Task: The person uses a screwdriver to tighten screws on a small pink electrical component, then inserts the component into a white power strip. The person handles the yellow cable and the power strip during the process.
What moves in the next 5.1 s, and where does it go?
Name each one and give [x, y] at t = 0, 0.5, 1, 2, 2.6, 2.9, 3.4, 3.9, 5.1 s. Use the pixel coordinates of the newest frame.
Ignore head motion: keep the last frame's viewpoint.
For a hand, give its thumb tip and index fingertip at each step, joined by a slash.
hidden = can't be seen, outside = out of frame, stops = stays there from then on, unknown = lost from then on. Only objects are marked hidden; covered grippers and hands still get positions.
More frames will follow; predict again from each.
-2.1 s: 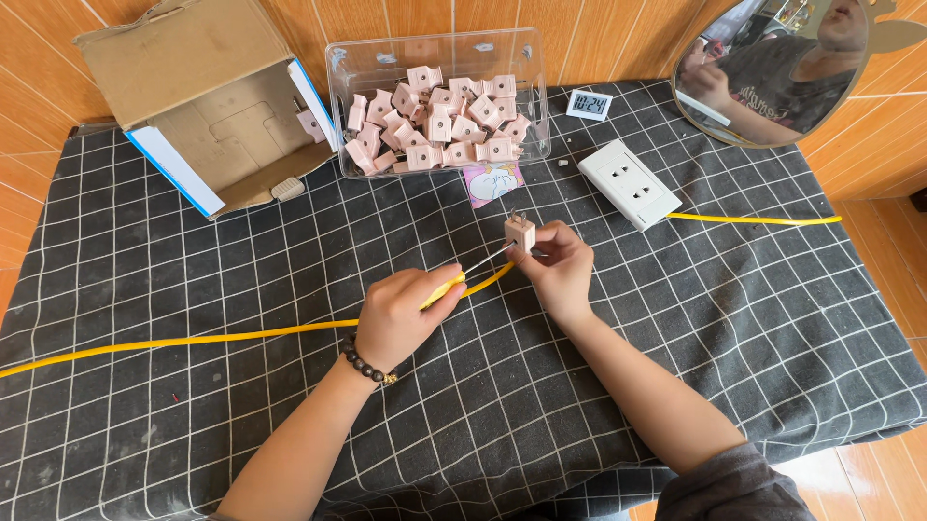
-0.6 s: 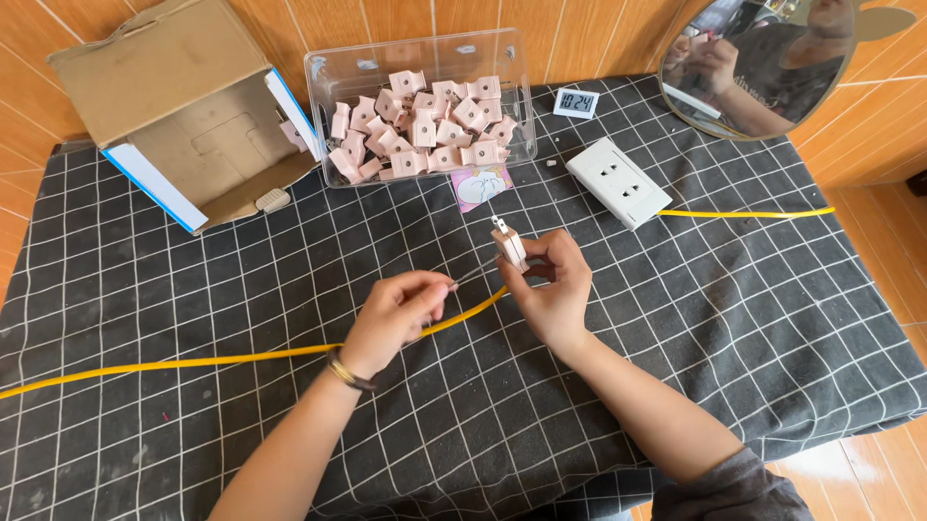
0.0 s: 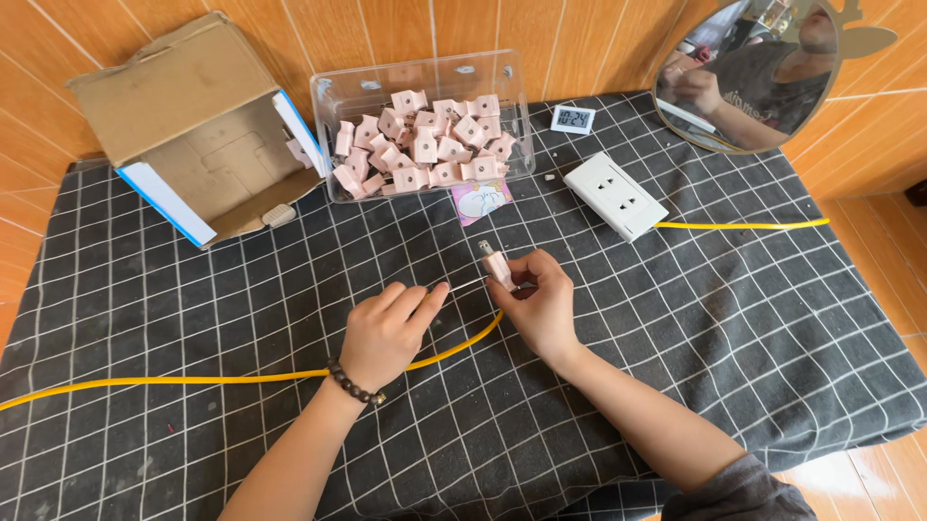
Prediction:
yellow-handled screwdriver: [442, 291] [429, 309] [434, 305] [441, 304] [440, 295] [449, 293] [438, 290] [443, 290] [400, 275]
pink plug with yellow cable: [497, 268] [501, 262] [508, 257] [510, 244] [511, 249] [509, 253] [506, 250] [511, 249] [491, 255]
left hand: [423, 301]/[444, 292] [431, 302]/[446, 278] [421, 286]/[443, 293] [446, 311]/[445, 290] [437, 299]/[440, 298] [441, 307]/[462, 295] [425, 288]/[429, 273] [441, 299]/[445, 280] [407, 281]/[411, 269]
right hand: [491, 282]/[508, 271] [494, 276]/[511, 264] [499, 269]/[520, 260] [499, 259]/[500, 238] [497, 267]/[512, 244] [500, 268]/[513, 244] [497, 266]/[511, 242] [500, 264]/[517, 241] [486, 270]/[489, 251]

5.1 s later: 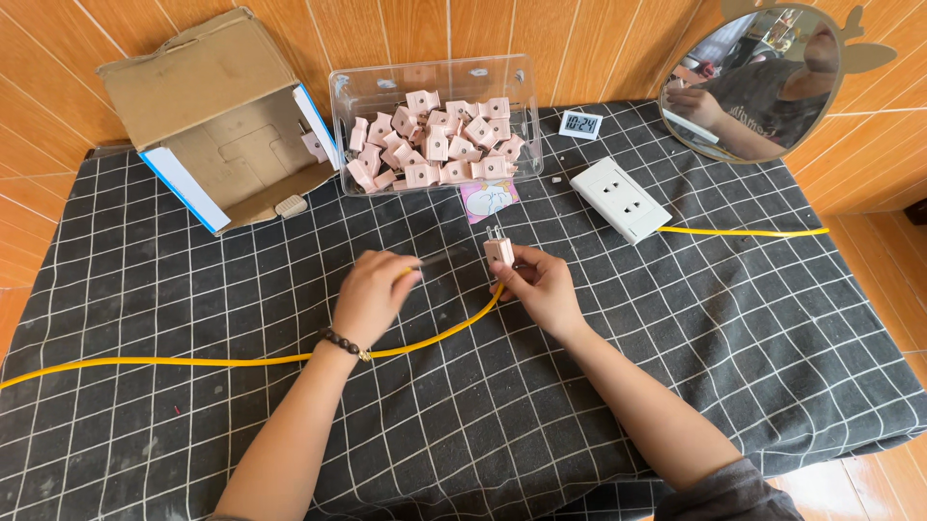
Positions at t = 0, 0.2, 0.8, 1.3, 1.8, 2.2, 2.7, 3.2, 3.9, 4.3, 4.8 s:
yellow-handled screwdriver: [408, 269] [394, 261] [388, 271] stops
pink plug with yellow cable: [498, 253] [503, 262] [527, 289] [487, 324] [486, 329] [457, 312] [454, 296] stops
white power strip: [620, 200] [620, 200] [620, 200] [620, 200] [618, 200] [520, 244] [476, 306] stops
left hand: [415, 275]/[419, 264] [391, 270]/[395, 254] [498, 343]/[511, 311] [486, 342]/[489, 314] [491, 347]/[491, 322] [463, 332]/[461, 301] [464, 302]/[457, 287] [468, 333]/[460, 286] [458, 341]/[457, 279] stops
right hand: [493, 267]/[497, 249] [510, 253]/[493, 240] [541, 264]/[518, 276] [509, 259]/[529, 220] [599, 228]/[650, 174] [529, 289]/[546, 212] [488, 345]/[477, 267] [478, 342]/[475, 272] [480, 341]/[471, 271] stops

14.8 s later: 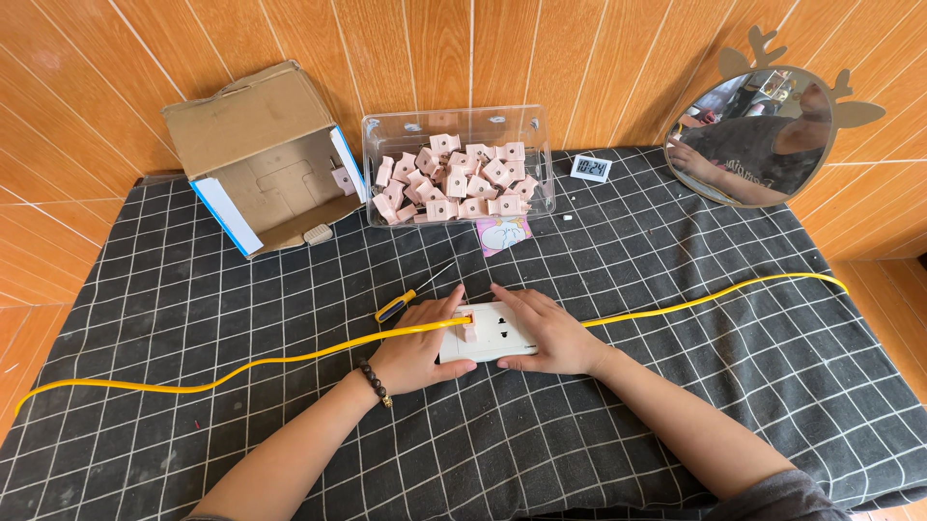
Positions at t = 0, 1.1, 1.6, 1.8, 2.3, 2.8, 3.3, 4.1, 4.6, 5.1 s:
pink plug with yellow cable: [469, 324] [506, 318] stops
left hand: [472, 363]/[468, 290] [512, 328]/[506, 311] [466, 345]/[471, 307] [465, 353]/[468, 302] [468, 364]/[467, 307] [469, 364]/[468, 299] stops

